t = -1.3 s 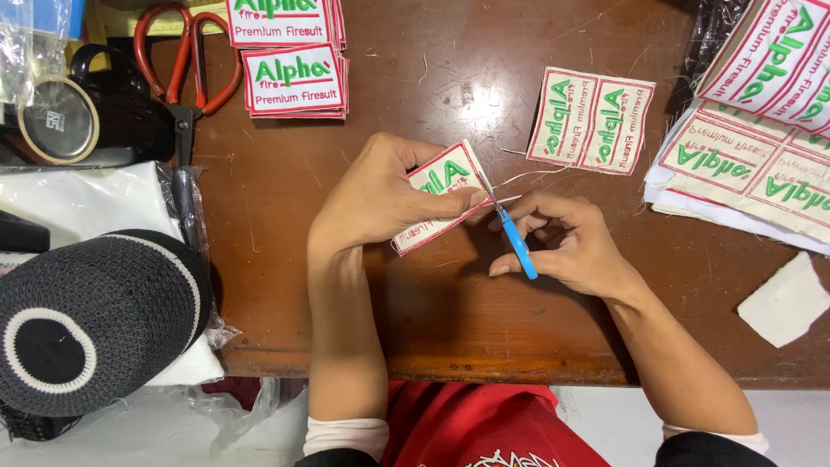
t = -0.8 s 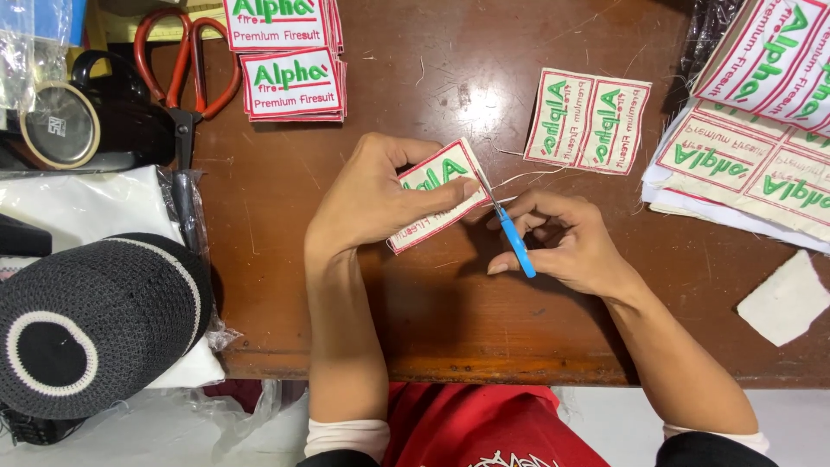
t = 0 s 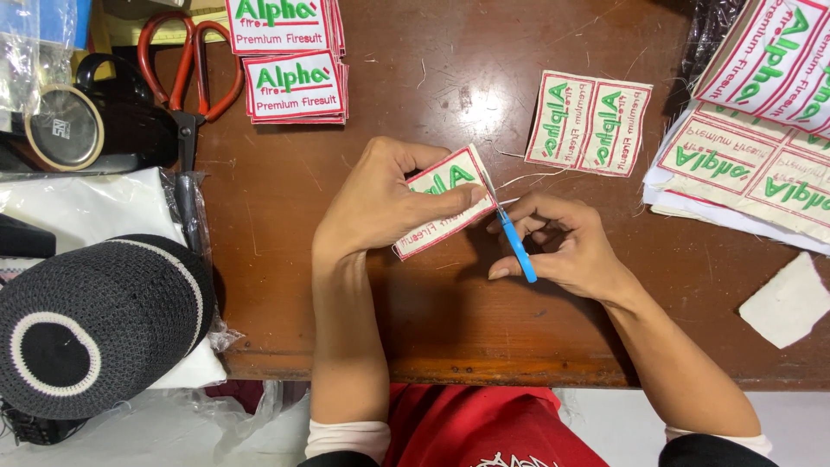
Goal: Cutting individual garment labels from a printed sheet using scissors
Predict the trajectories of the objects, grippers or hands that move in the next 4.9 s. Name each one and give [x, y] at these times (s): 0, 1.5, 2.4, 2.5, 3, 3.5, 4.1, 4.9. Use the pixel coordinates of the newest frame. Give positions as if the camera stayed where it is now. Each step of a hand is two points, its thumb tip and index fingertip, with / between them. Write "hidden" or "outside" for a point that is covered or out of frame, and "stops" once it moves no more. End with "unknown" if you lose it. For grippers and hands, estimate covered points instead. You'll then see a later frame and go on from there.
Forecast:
white Alpha label with red border: [442, 202] [448, 207] [448, 210] [447, 210] [448, 214] stops
left hand: [477, 200]/[466, 202] [485, 203]/[472, 208] [477, 188]/[476, 186] [475, 188]/[475, 186] [478, 194]/[477, 191] [480, 194]/[480, 191] [480, 191]/[482, 188] [482, 189]/[485, 181]

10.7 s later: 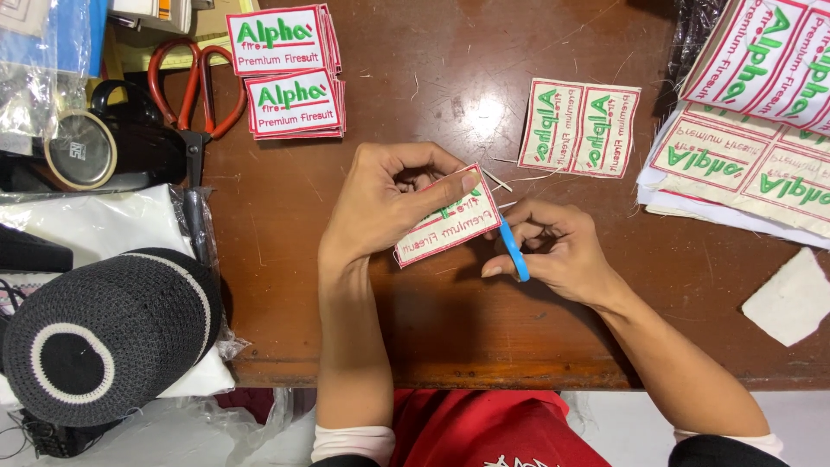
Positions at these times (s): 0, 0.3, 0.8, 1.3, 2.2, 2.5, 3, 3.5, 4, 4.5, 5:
small blue-handled scissors: [506, 232] [507, 235] [506, 234] [509, 234] [507, 233] [505, 230] [507, 234] [504, 233] [506, 233] [506, 235] [517, 211]

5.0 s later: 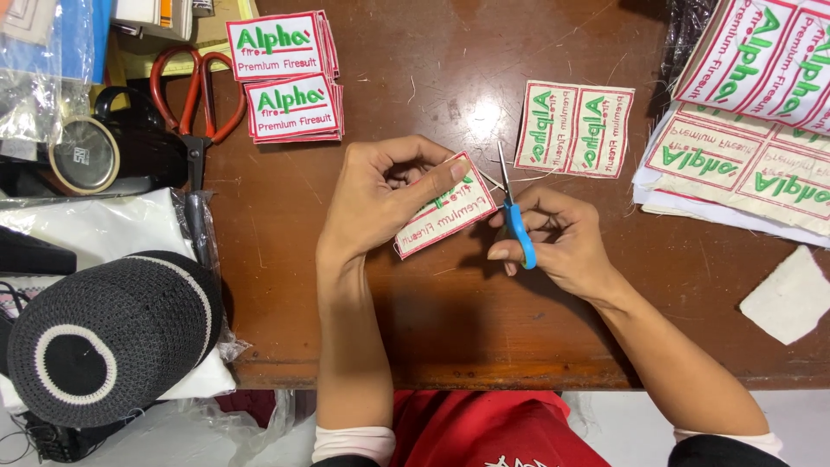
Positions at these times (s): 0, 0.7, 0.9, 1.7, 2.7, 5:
white Alpha label with red border: [440, 206] [462, 208] [435, 193] [412, 186] stops
small blue-handled scissors: [512, 210] [546, 188] [514, 209] [494, 226] stops
left hand: [461, 174]/[460, 172] [493, 203]/[495, 191] [472, 193]/[469, 183] [448, 190]/[437, 165] stops
right hand: [491, 251]/[499, 224] [508, 214]/[538, 192] [486, 255]/[501, 220] [480, 276]/[494, 240] [482, 273]/[491, 240] [477, 274]/[487, 243]

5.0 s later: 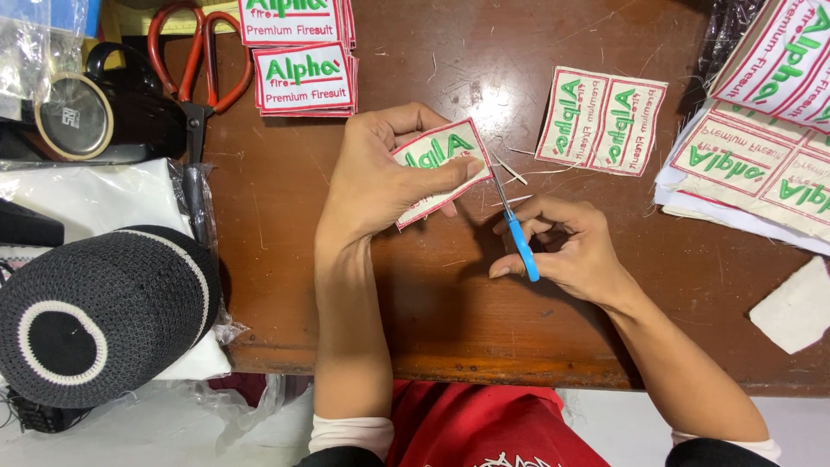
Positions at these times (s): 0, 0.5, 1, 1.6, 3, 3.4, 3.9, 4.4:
white Alpha label with red border: [437, 174] [440, 175] [441, 175] [442, 178] [452, 180] stops
left hand: [473, 181]/[462, 154] [474, 184]/[466, 157] [475, 183]/[465, 156] [476, 186]/[468, 156] [483, 193]/[479, 160] [486, 192]/[480, 159] [488, 190]/[482, 160] [491, 199]/[485, 169]

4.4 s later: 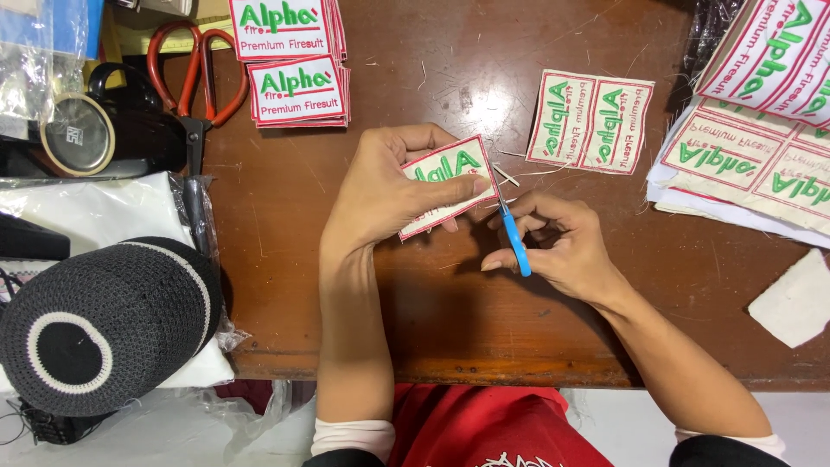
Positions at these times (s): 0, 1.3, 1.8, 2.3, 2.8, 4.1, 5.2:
left hand: [479, 201]/[472, 172] [481, 202]/[475, 175] [484, 204]/[477, 178] [484, 202]/[478, 176] [485, 203]/[478, 177] [470, 186]/[461, 175] [480, 178]/[471, 175]

